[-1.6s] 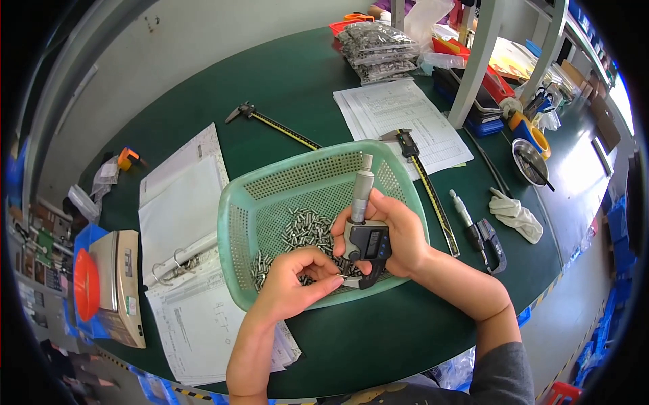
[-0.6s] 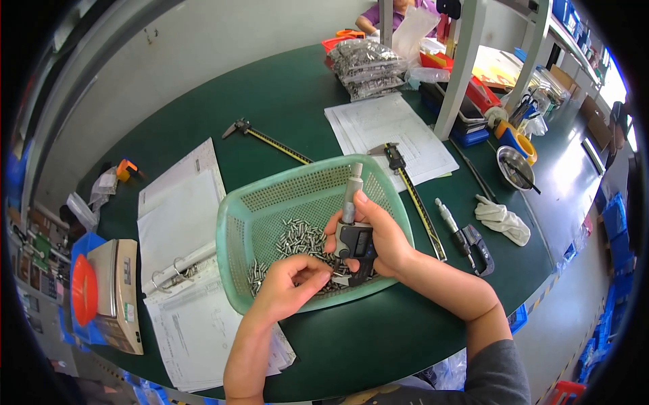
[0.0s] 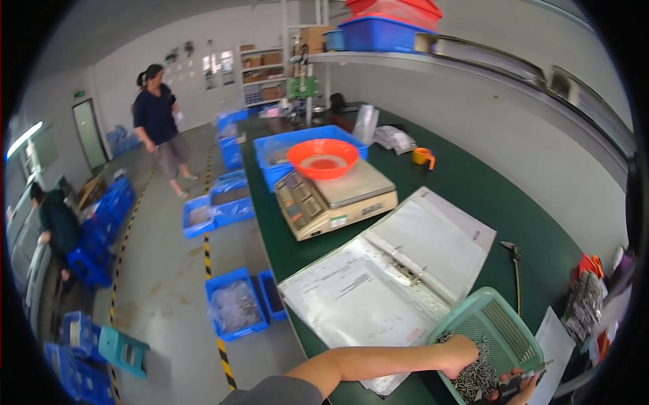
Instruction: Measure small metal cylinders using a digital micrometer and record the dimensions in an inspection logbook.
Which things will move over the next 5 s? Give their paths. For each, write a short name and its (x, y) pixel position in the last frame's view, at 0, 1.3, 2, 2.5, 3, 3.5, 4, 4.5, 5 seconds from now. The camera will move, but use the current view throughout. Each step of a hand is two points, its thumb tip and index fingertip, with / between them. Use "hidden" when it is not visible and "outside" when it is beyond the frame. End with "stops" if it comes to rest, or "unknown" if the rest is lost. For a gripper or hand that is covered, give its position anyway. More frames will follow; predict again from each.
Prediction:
left hand: (452, 367)/(456, 362) (475, 385)/(476, 383) (473, 378)/(476, 375) (471, 382)/(471, 380) (474, 375)/(476, 371) (473, 378)/(478, 376) (473, 379)/(472, 377) (471, 382)/(469, 381) (444, 367)/(449, 361)

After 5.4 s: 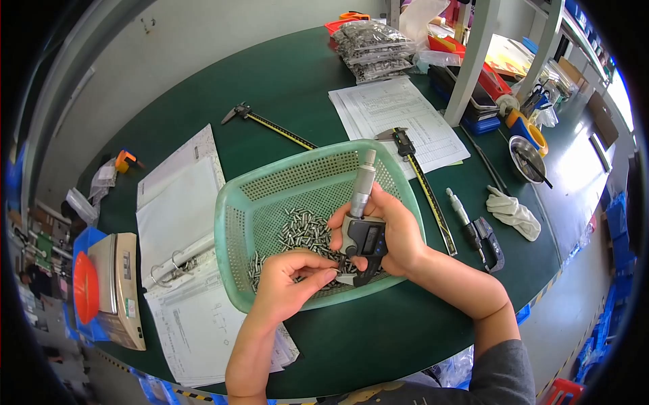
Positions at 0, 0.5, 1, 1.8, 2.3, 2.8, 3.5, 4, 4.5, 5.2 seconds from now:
digital micrometer: (361, 227) (360, 227) (357, 230) (359, 221) (376, 187) (382, 170) (377, 177) (377, 180) (378, 184) (374, 201)
left hand: (331, 274)/(330, 267) (333, 276)/(332, 267) (333, 275)/(331, 273) (302, 278)/(296, 271) (347, 240)/(341, 237) (360, 237)/(358, 229) (364, 236)/(361, 230) (372, 244)/(361, 241) (330, 247)/(322, 237) (350, 241)/(344, 237)
right hand: (374, 180)/(334, 223) (367, 182)/(337, 226) (370, 184)/(331, 224) (364, 179)/(335, 213) (381, 165)/(355, 187) (382, 160)/(357, 183) (378, 163)/(351, 188) (376, 167)/(350, 193) stops

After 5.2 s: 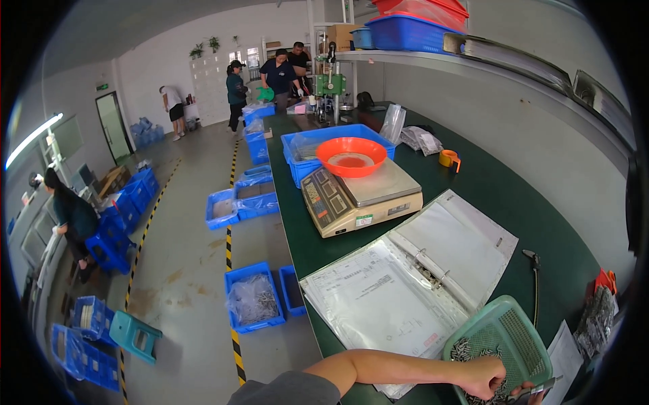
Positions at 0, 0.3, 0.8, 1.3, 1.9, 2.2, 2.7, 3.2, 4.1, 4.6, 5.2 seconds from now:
digital micrometer: (529, 392) (514, 403) (518, 398) (514, 394) stops
left hand: (488, 394)/(489, 389) outside/(483, 402) (483, 398)/(485, 395) (479, 390)/(485, 389) (478, 394)/(484, 392) (476, 396)/(483, 393) (472, 397)/(478, 394) (483, 390)/(488, 387) (479, 393)/(479, 392) (465, 385)/(468, 375) (470, 381)/(473, 379)
right hand: (550, 382)/(531, 378) (549, 384)/(532, 380) (543, 389)/(522, 383) (538, 385)/(517, 379) (539, 384)/(514, 379) (539, 382)/(513, 379) (539, 383)/(508, 380) (542, 387)/(518, 377) stops

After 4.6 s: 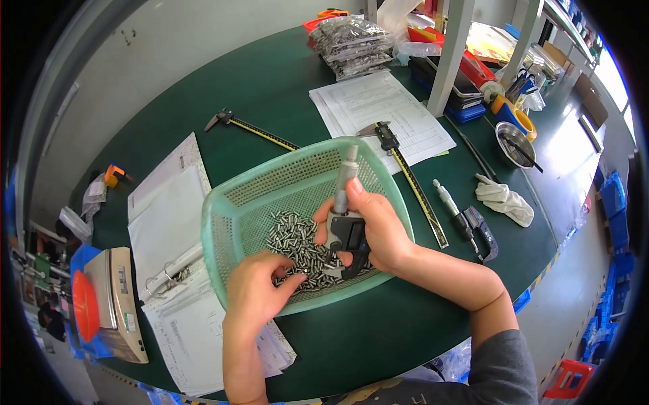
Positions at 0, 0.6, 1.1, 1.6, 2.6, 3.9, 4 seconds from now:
small metal cylinder: hidden (306, 265) (322, 274) (324, 277) (318, 265) (329, 274) (325, 271)
left hand: (305, 279)/(295, 270) (302, 271)/(302, 266) (315, 278)/(315, 271) (318, 283)/(317, 274) (312, 269)/(310, 261) (320, 277)/(319, 268) (317, 274)/(316, 265)
right hand: (353, 177)/(318, 223) (356, 177)/(316, 220) (352, 179)/(314, 224) (340, 184)/(317, 233) (351, 175)/(320, 223) (344, 185)/(317, 232) (345, 185)/(319, 231)

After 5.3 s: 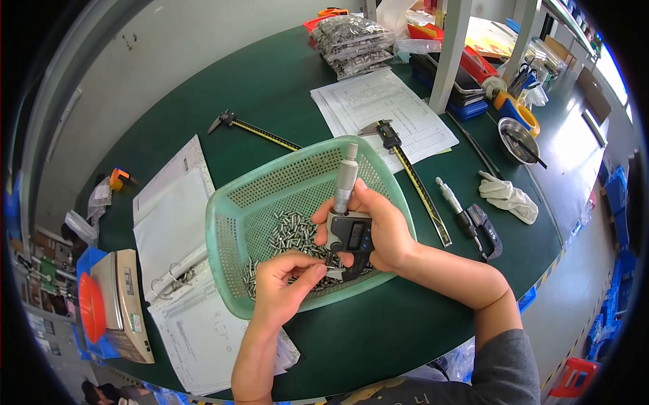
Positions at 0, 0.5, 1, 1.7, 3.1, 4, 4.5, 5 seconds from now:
left hand: (322, 268)/(322, 262) (328, 273)/(327, 267) (314, 264)/(311, 252) (319, 272)/(316, 261) (308, 272)/(303, 268) (319, 271)/(318, 264) (324, 276)/(322, 269) (322, 276)/(321, 268)
right hand: (359, 175)/(320, 218) (347, 181)/(325, 226) (361, 174)/(322, 216) (357, 174)/(326, 222) (358, 178)/(320, 220) (360, 172)/(321, 218) (352, 179)/(321, 223) (361, 171)/(321, 225)

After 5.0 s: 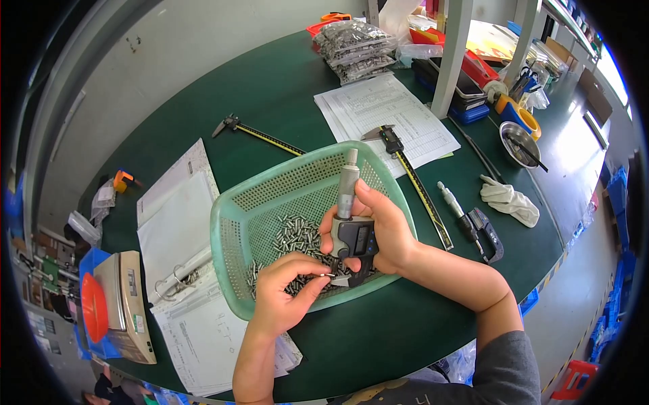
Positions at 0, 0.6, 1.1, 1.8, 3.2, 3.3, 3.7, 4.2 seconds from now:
small metal cylinder: (331, 275) (333, 275) (318, 259) (330, 270) hidden hidden hidden hidden
left hand: (326, 279)/(324, 270) (327, 279)/(327, 273) (314, 267)/(317, 254) (323, 272)/(325, 260) (297, 277)/(294, 271) (294, 277)/(293, 272) (319, 272)/(316, 266) (326, 276)/(323, 269)
right hand: (364, 175)/(325, 228) (360, 188)/(320, 235) (360, 183)/(326, 229) (371, 174)/(328, 220) (376, 174)/(333, 211) (375, 175)/(332, 212) (363, 181)/(325, 224) (362, 179)/(326, 222)

